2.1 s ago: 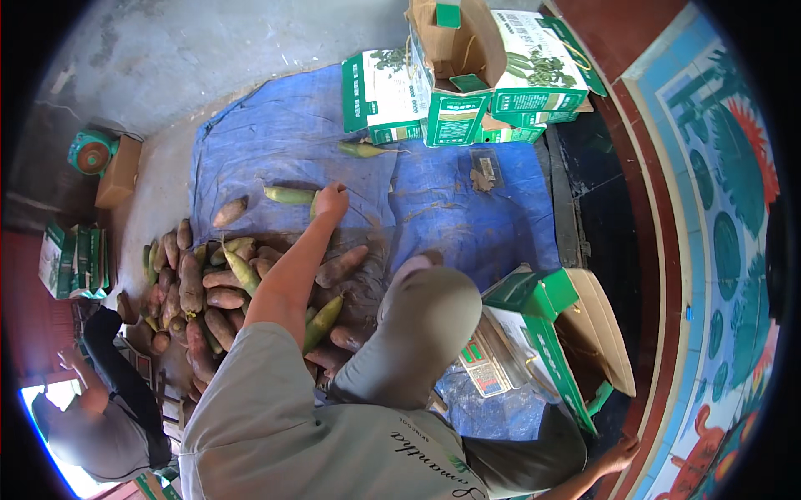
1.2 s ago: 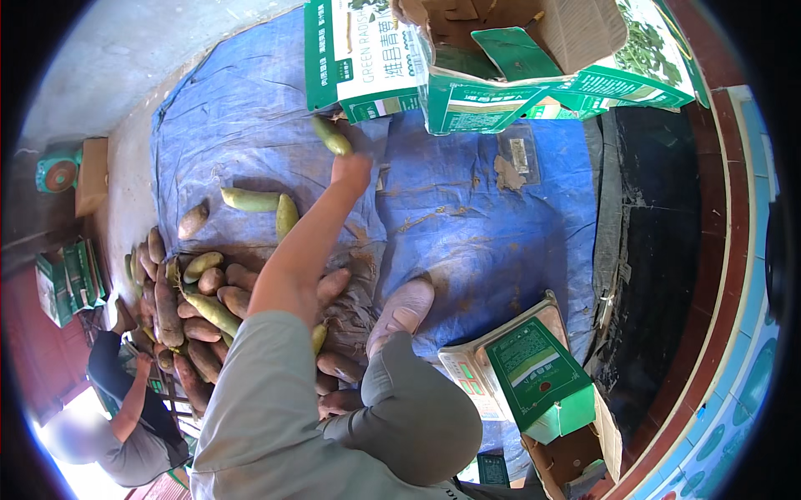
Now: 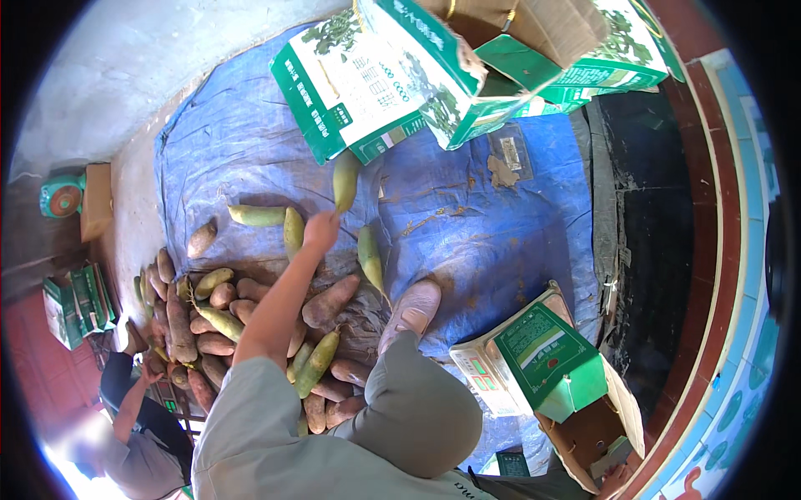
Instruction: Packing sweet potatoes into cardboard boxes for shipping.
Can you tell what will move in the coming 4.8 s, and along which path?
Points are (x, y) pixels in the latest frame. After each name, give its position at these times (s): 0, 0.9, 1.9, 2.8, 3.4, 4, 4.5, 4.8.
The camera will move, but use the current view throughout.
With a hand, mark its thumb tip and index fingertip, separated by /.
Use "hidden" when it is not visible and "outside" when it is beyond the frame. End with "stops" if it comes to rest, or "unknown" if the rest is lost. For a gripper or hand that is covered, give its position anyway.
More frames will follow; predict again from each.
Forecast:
open green cardboard box: (569, 387) (578, 379) (577, 351) (577, 357) (580, 356) (581, 363) (576, 366) (576, 371)
plump green radish: (345, 181) (304, 325) (607, 489) hidden hidden hidden hidden hidden
left hand: (338, 218)/(335, 219) (270, 315)/(275, 325) (627, 490)/(612, 494) (586, 421)/(580, 416) (438, 351)/(435, 334) (330, 355)/(327, 349) (320, 329)/(308, 308) (323, 327)/(306, 304)
right hand: (630, 460)/(622, 460) (582, 469)/(598, 457) (573, 444)/(574, 435) (570, 445)/(576, 440) (576, 443)/(586, 435) (582, 444)/(593, 436) (583, 442)/(595, 432) (584, 445)/(593, 439)

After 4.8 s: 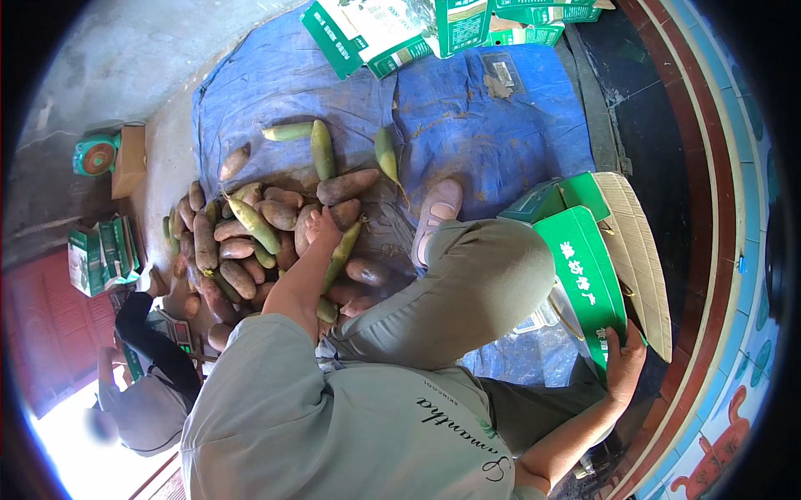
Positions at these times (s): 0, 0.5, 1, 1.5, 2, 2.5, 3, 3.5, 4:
open green cardboard box: (593, 266) (592, 266) (602, 283) (602, 289) (610, 282) (611, 282) (604, 265) (599, 261) (597, 261)
brown sweet potato: (344, 214) (344, 216) (354, 172) (618, 225) (598, 255) hidden hidden hidden hidden
left hand: (340, 234)/(326, 212) (352, 239)/(328, 214) (353, 176)/(340, 165) (600, 256)/(615, 182) (588, 284)/(610, 237) (608, 234)/(608, 211) (391, 178)/(387, 172) (400, 212)/(407, 199) (397, 194)/(396, 193)
right hand: (614, 330)/(623, 323) (613, 331)/(622, 322) (595, 340)/(599, 328) (592, 335)/(593, 322) (599, 328)/(597, 319) (603, 327)/(605, 317) (609, 329)/(613, 318) stops

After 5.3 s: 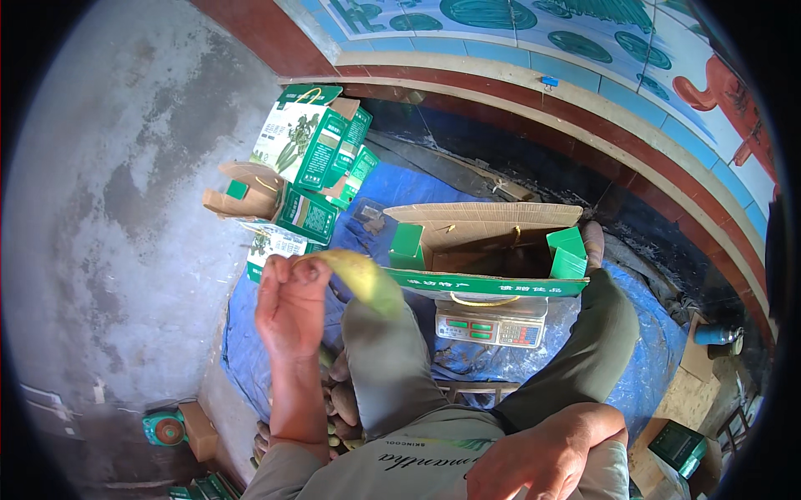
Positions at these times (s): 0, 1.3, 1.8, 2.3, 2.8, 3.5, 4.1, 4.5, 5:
reddish sweet potato: hidden hidden hidden hidden hidden (350, 434) (352, 436) (352, 411) (279, 287)
left hand: (270, 268)/(279, 280) (415, 270)/(424, 259) (341, 352)/(339, 347) (393, 421)/(388, 411) (397, 425)/(383, 411) (372, 409)/(365, 402) (377, 417)/(368, 410) (355, 406)/(336, 400) (268, 302)/(252, 303)
right hand: outside outside (474, 350)/(470, 334) (496, 288)/(489, 270) (502, 279)/(496, 263) (507, 270)/(504, 256) (505, 271)/(502, 256) (499, 278)/(493, 264) (489, 307)/(488, 305)

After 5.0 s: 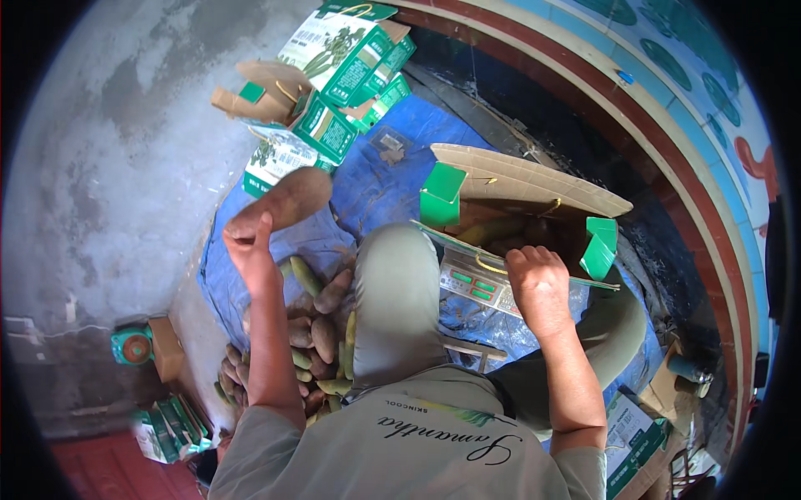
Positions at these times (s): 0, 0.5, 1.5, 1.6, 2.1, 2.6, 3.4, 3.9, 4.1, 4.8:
reddish sweet potato: (288, 201) (493, 209) (486, 208) stops
long green radish: (349, 344) (349, 344) (349, 344) (349, 344) (349, 344) (356, 328) (352, 321) (288, 201) (368, 154) (546, 241)
left hand: (272, 217)/(252, 217) (490, 218)/(486, 175) (347, 270)/(349, 265) (356, 309)/(356, 306) (379, 358)/(377, 347) (367, 345)/(354, 329) (364, 335)/(343, 320) (301, 210)/(263, 191) (372, 177)/(333, 130) (464, 205)/(472, 173)
right hand: (519, 271)/(520, 268) (514, 270)/(513, 262) (526, 251)/(524, 248) (528, 249)/(527, 243) (534, 241)/(533, 232) (542, 239)/(542, 228) (530, 245)/(529, 232) (509, 265)/(512, 258) (502, 273)/(505, 267) (501, 267)/(503, 263)

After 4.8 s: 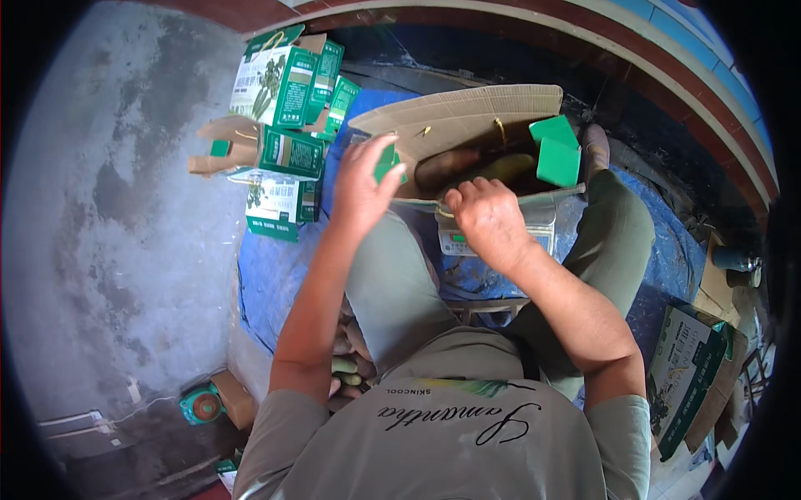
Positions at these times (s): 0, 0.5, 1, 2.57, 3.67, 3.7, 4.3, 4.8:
green radish with thin root: hidden hidden hidden hidden hidden hidden (356, 336) (279, 262)
left hand: (401, 169)/(394, 139) (311, 277)/(313, 274) (346, 307)/(344, 302) (417, 369)/(413, 360) (387, 411)/(387, 412) (385, 415)/(385, 416) (341, 361)/(340, 359) (229, 274)/(236, 277)
right hand: (465, 213)/(465, 209) (461, 198)/(458, 191) (466, 194)/(463, 189) (485, 175)/(484, 165) (483, 178)/(480, 168) (482, 179)/(479, 170) (482, 189)/(476, 179) (474, 207)/(473, 204)

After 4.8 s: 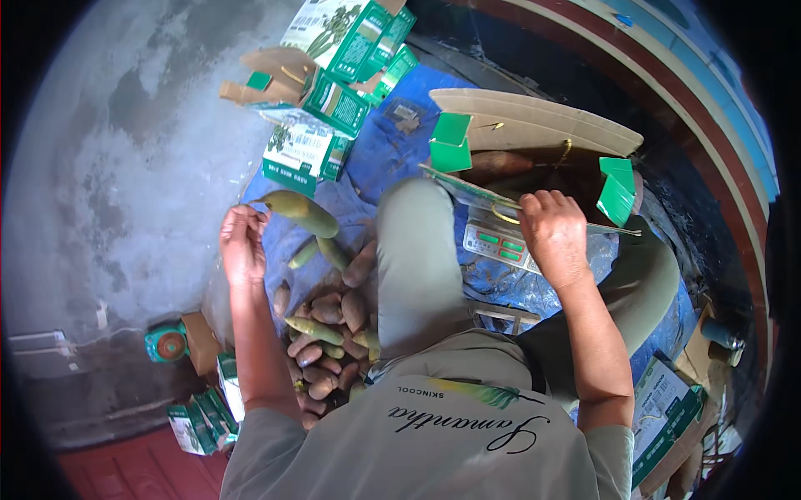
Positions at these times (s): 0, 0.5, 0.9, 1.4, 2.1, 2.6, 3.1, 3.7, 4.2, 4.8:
green radish with thin root: (302, 212) (445, 128) (556, 167) (542, 176) stops
slender green radish: (367, 339) hidden hidden hidden (389, 346) (384, 346) (380, 347) (362, 322) (307, 173) (554, 186)
left hand: (245, 212)/(253, 216) (372, 72)/(383, 84) (541, 127)/(546, 141) (356, 175)/(363, 169) (391, 339)/(389, 333) (411, 344)/(404, 331) (413, 355)/(412, 344) (366, 318)/(353, 304) (258, 210)/(258, 199) (424, 120)/(425, 109)
right hand: (532, 213)/(534, 211) (523, 223)/(525, 219) (522, 223)/(525, 220) (527, 218)/(531, 210) (560, 203)/(558, 184) (683, 197)/(687, 198) (669, 217)/(672, 218) (637, 181)/(641, 177) (575, 221)/(587, 224) (576, 219)/(588, 223)

